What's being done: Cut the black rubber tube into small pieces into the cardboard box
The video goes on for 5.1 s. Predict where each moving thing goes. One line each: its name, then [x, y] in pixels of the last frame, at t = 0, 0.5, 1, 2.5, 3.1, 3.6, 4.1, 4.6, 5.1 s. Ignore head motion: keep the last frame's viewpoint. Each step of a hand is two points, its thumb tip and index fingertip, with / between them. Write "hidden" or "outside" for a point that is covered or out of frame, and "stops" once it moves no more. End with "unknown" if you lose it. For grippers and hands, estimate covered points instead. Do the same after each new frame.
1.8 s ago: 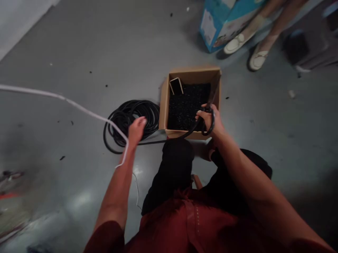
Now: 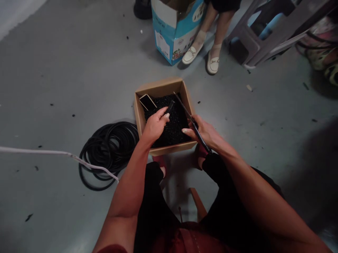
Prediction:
large black scissors: [191, 119] [190, 126] [191, 128] [186, 132] [189, 130] [194, 124] [189, 125] [190, 128] [188, 129]
long black rubber tube: [169, 109] [172, 112] [176, 115] [172, 123] [174, 119] [171, 113] [171, 115] [174, 117] [175, 119]
left hand: [168, 114]/[171, 108] [173, 114]/[173, 109] [177, 118]/[178, 115] [173, 126]/[171, 131] [175, 124]/[176, 127] [173, 115]/[175, 112] [174, 115]/[176, 116] [177, 120]/[180, 119] [177, 122]/[179, 123]
right hand: [182, 130]/[187, 122] [182, 135]/[186, 127] [183, 136]/[186, 127] [185, 136]/[187, 135] [187, 132]/[189, 131] [187, 127]/[189, 124] [186, 131]/[187, 128] [185, 134]/[187, 129] [184, 133]/[186, 131]

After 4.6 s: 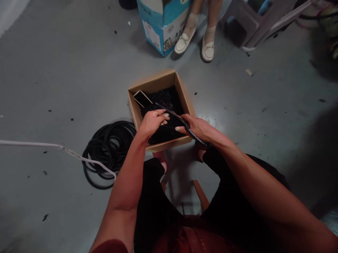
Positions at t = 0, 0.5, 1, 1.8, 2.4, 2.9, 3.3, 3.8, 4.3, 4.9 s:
large black scissors: [182, 122] [181, 123] [181, 124] [180, 127] [179, 128] [192, 105] [193, 102] [203, 98] [183, 117] [178, 123]
long black rubber tube: [165, 112] [166, 114] [167, 115] [167, 117] [167, 120] [170, 112] [179, 116] [185, 118] [157, 104] [161, 108]
left hand: [168, 115]/[172, 113] [168, 117]/[172, 118] [168, 118]/[170, 121] [168, 120]/[169, 124] [168, 122]/[168, 125] [171, 118]/[174, 108] [179, 123]/[180, 107] [184, 125]/[185, 117] [153, 111]/[157, 105] [159, 113]/[162, 107]
right hand: [177, 128]/[180, 123] [177, 128]/[180, 125] [178, 128]/[181, 128] [179, 131]/[182, 129] [181, 133]/[182, 130] [182, 114]/[186, 112] [183, 116]/[185, 108] [190, 109]/[194, 101] [177, 122]/[178, 120] [171, 131]/[174, 123]

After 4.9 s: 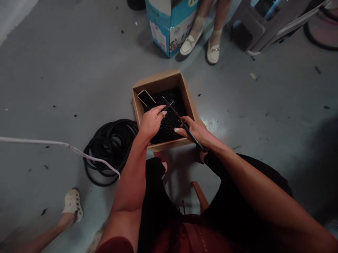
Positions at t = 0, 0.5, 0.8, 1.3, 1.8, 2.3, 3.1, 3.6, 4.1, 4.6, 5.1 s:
large black scissors: [182, 123] [184, 123] [184, 123] [183, 123] [183, 125] [182, 125] [188, 117] [186, 121] [184, 123] stops
long black rubber tube: [167, 107] [171, 111] [171, 111] [170, 112] [170, 114] [168, 116] [166, 106] [165, 108] [167, 110] [170, 112] [168, 113]
left hand: [164, 112]/[167, 107] [168, 115]/[173, 110] [168, 116]/[172, 111] [168, 116]/[171, 111] [168, 117]/[171, 114] [167, 118]/[171, 119] [166, 112]/[168, 107] [166, 111]/[167, 105] [167, 114]/[169, 108] [170, 116]/[171, 110] [168, 117]/[170, 113]
right hand: [175, 130]/[179, 122] [176, 130]/[179, 123] [177, 126]/[179, 125] [177, 126]/[181, 127] [178, 128]/[182, 128] [178, 129]/[182, 129] [183, 121]/[184, 121] [179, 127]/[182, 123] [177, 131]/[181, 125] [178, 129]/[182, 125] [178, 128]/[183, 128]

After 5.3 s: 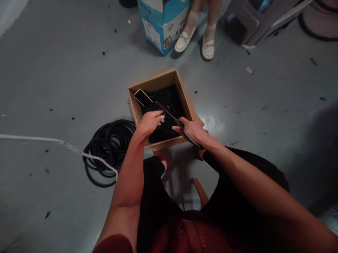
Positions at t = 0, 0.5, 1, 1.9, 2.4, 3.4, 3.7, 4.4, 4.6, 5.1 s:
large black scissors: [178, 124] [178, 127] [189, 107] [182, 116] [179, 122] [179, 120] [179, 121] [180, 123] [183, 118] [182, 117]
long black rubber tube: [163, 113] [163, 118] [178, 116] [159, 102] [160, 108] [166, 110] [165, 112] [163, 110] [160, 106] [159, 103]
left hand: [163, 117]/[166, 115] [163, 121]/[164, 126] [176, 122]/[180, 112] [155, 108]/[159, 102] [159, 111]/[163, 107] [164, 114]/[168, 109] [164, 117]/[167, 111] [162, 114]/[166, 113] [161, 113]/[166, 107] [159, 107]/[161, 100]
right hand: [174, 128]/[179, 127] [174, 131]/[179, 131] [178, 116]/[182, 111] [176, 120]/[178, 118] [171, 127]/[174, 122] [174, 124]/[177, 124] [173, 126]/[178, 126] [173, 126]/[179, 127] [176, 121]/[179, 121] [176, 121]/[178, 118]

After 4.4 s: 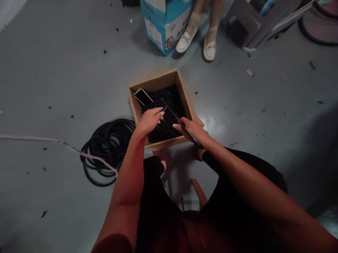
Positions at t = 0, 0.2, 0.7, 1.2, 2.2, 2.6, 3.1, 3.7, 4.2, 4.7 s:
large black scissors: [181, 123] [184, 118] [183, 117] [182, 121] [181, 122] [179, 124] [178, 126] [177, 129] [181, 127] [186, 113]
long black rubber tube: [164, 110] [161, 106] [160, 103] [164, 108] [167, 112] [166, 114] [164, 116] [163, 121] [163, 117] [163, 106]
left hand: [163, 114]/[167, 113] [162, 112]/[167, 106] [160, 107]/[162, 99] [163, 111]/[168, 107] [165, 115]/[169, 110] [166, 118]/[170, 120] [164, 121]/[165, 125] [163, 126]/[164, 129] [162, 120]/[167, 117] [164, 111]/[167, 103]
right hand: [174, 126]/[179, 127] [176, 121]/[180, 121] [177, 120]/[179, 118] [175, 125]/[178, 122] [175, 126]/[179, 125] [175, 128]/[179, 128] [174, 131]/[179, 130] [175, 134]/[179, 133] [176, 129]/[182, 130] [180, 117]/[181, 117]

